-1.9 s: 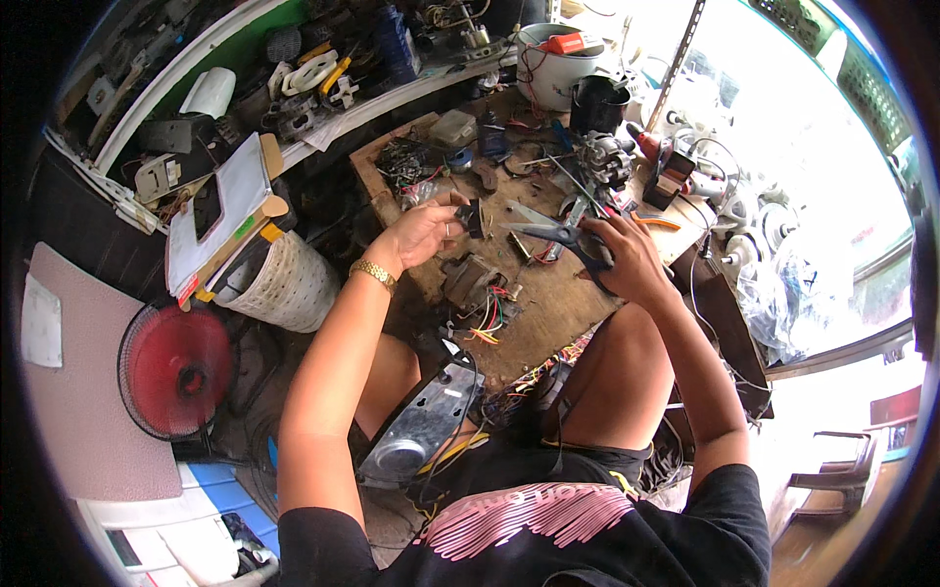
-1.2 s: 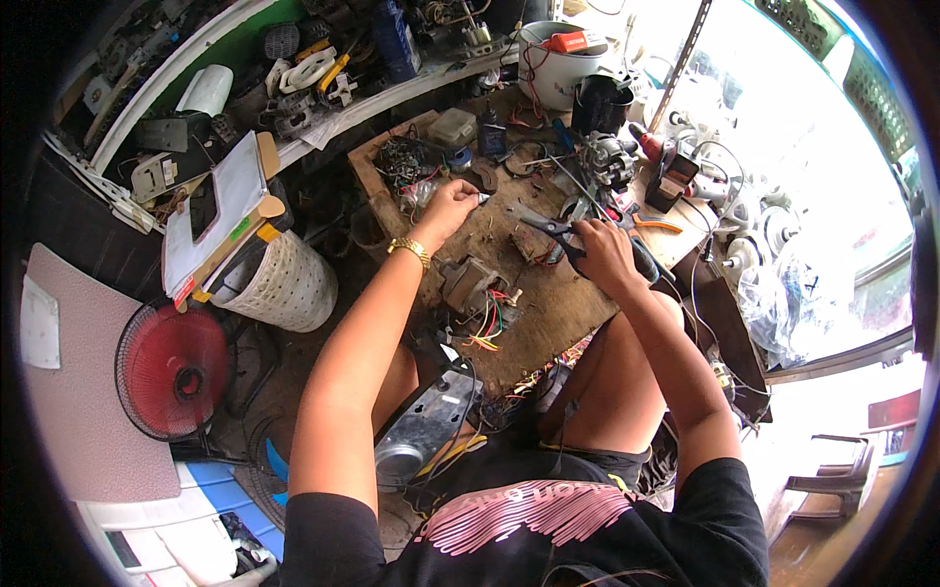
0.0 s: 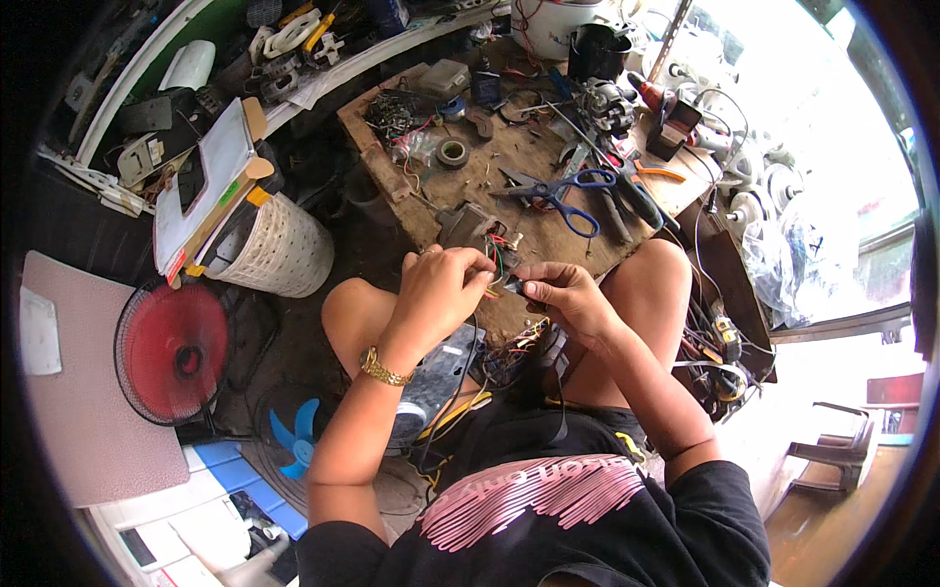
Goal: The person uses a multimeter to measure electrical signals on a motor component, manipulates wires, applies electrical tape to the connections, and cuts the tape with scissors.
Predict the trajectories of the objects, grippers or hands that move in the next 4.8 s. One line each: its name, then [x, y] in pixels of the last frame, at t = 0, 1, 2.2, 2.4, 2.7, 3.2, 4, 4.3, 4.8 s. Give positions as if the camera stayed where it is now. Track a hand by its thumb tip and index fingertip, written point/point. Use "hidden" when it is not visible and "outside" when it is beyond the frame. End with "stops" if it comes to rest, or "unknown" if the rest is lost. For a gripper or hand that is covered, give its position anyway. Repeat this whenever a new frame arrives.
short strip of black tape: [515, 288] [498, 278] [498, 258] [489, 246] [484, 243] stops
small fan motor with coloured wires: [472, 233] [472, 235] [470, 229] [463, 227] [460, 223] [449, 225] stops
left hand: [489, 276]/[486, 271] [494, 292]/[492, 280] [496, 261]/[496, 267] [485, 250]/[487, 260] [477, 241]/[483, 246] [478, 260]/[488, 239] [484, 242]/[484, 232] [484, 243]/[482, 246] [484, 236]/[494, 249]
right hand: [526, 282]/[517, 274] [502, 278]/[508, 286] [507, 262]/[501, 250] [495, 246]/[499, 236] [495, 246]/[494, 244] [494, 235]/[485, 225] [492, 242]/[490, 246] [492, 241]/[489, 244] [502, 248]/[503, 233]

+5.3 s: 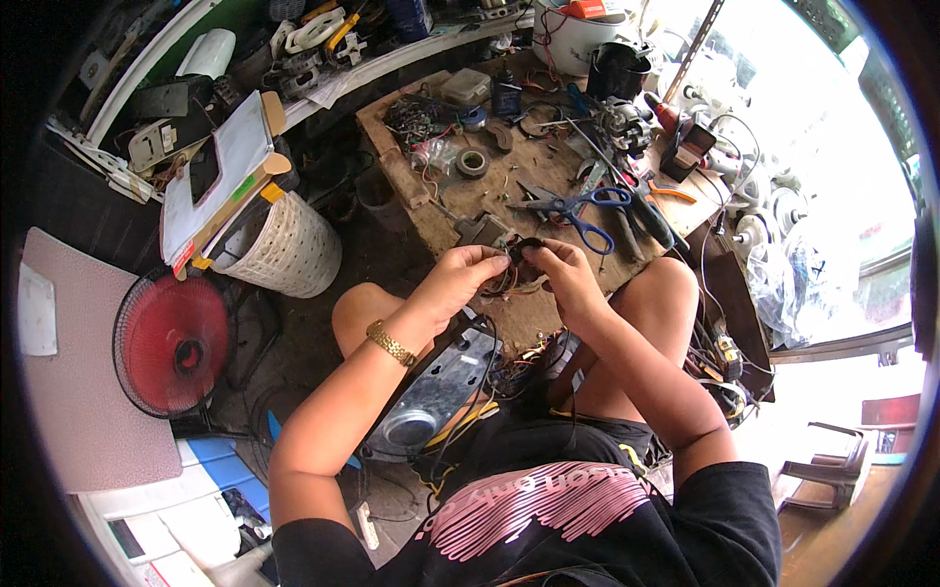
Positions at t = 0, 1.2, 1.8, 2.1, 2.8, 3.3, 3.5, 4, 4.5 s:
left hand: [507, 259]/[513, 262] [490, 238]/[494, 249] [503, 257]/[517, 253] [500, 249]/[511, 253] [494, 228]/[512, 251] [514, 247]/[518, 254] [502, 245]/[508, 244] [508, 254]/[508, 243] [504, 248]/[503, 255]
right hand: [524, 251]/[517, 259] [511, 259]/[512, 250] [528, 246]/[530, 242] [517, 246]/[513, 250] [515, 252]/[521, 253] [515, 244]/[519, 252] [509, 246]/[519, 249] [508, 258]/[514, 250] [509, 260]/[508, 263]

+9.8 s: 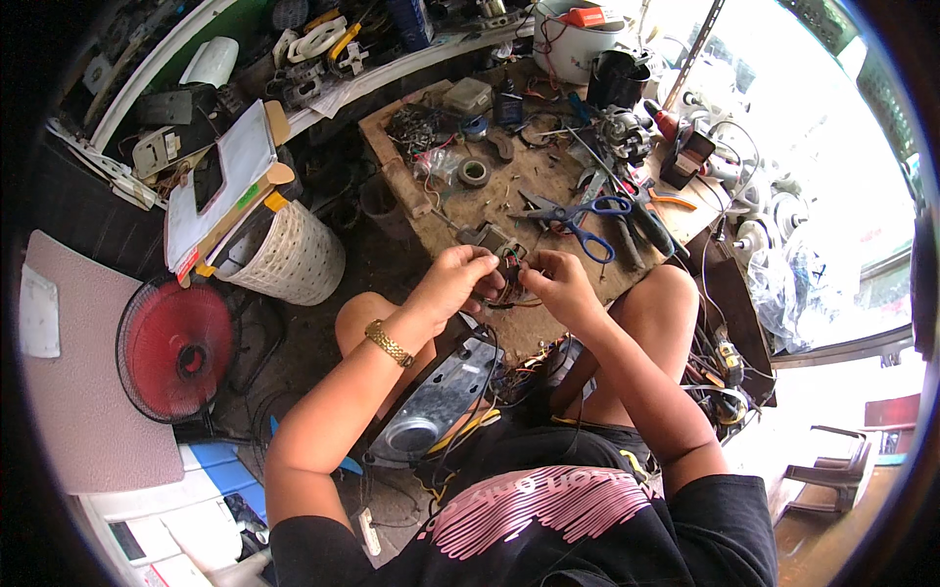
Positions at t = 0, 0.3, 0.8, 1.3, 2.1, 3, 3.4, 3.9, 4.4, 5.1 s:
left hand: [498, 254]/[500, 264] [510, 271]/[511, 276] [497, 243]/[513, 268] [510, 264]/[510, 269] [504, 263]/[508, 270] [457, 261]/[458, 252] [474, 287]/[474, 277] [499, 300]/[493, 299] [504, 316]/[490, 310] [485, 299]/[483, 279]
right hand: [520, 274]/[518, 276] [517, 273]/[516, 274] [516, 271]/[522, 267] [519, 264]/[517, 270] [519, 279]/[516, 264] [510, 260]/[506, 271] [541, 237]/[527, 237] [565, 286]/[557, 280] [507, 285]/[509, 272] [524, 299]/[526, 302]

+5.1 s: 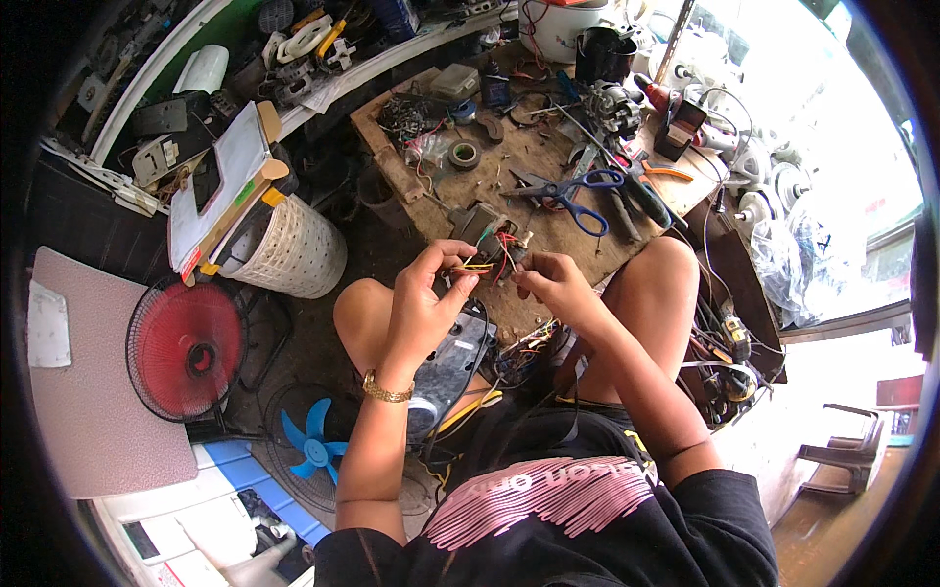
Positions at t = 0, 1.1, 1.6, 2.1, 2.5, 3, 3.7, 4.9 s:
left hand: [475, 276]/[471, 255] [460, 261]/[457, 265] [452, 233]/[460, 242] [463, 219]/[469, 224] [458, 215]/[466, 224] [471, 210]/[473, 221] [491, 210]/[495, 214] [498, 214]/[500, 214]
right hand: [517, 275]/[520, 279] [471, 255]/[474, 263] [504, 287]/[500, 276] [509, 264]/[508, 255] [514, 267]/[501, 263] [506, 256]/[504, 248] [506, 209]/[501, 200] [508, 274]/[499, 258]

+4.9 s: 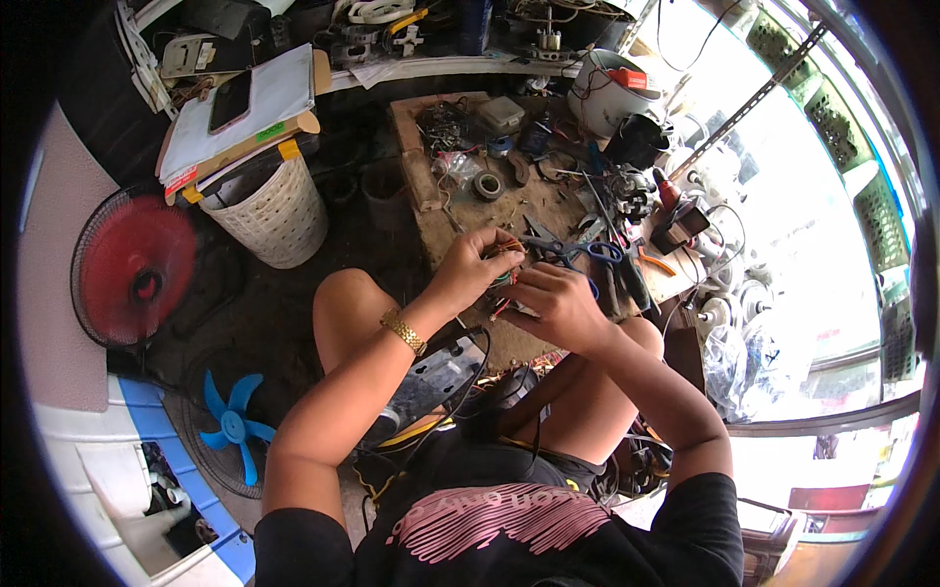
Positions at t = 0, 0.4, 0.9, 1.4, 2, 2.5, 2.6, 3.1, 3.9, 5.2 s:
small fan motor with coloured wires: [499, 279] [500, 285] [499, 284] [502, 279] [505, 273] [492, 262] stops
left hand: [519, 253]/[519, 255] [519, 259]/[521, 257] [521, 257]/[523, 254] [518, 259]/[522, 257] [516, 276]/[510, 275] [493, 287]/[480, 296] [495, 289]/[480, 300] [505, 302]/[511, 304] [505, 291]/[511, 292] [509, 291]/[513, 296]
right hand: [513, 311]/[511, 294] [534, 277]/[529, 269] [533, 254]/[529, 247] [549, 272]/[524, 259] [537, 286]/[535, 271] [519, 312]/[524, 306] [516, 316]/[523, 309] [518, 312]/[525, 308] [517, 309]/[509, 296] [516, 309]/[525, 295]

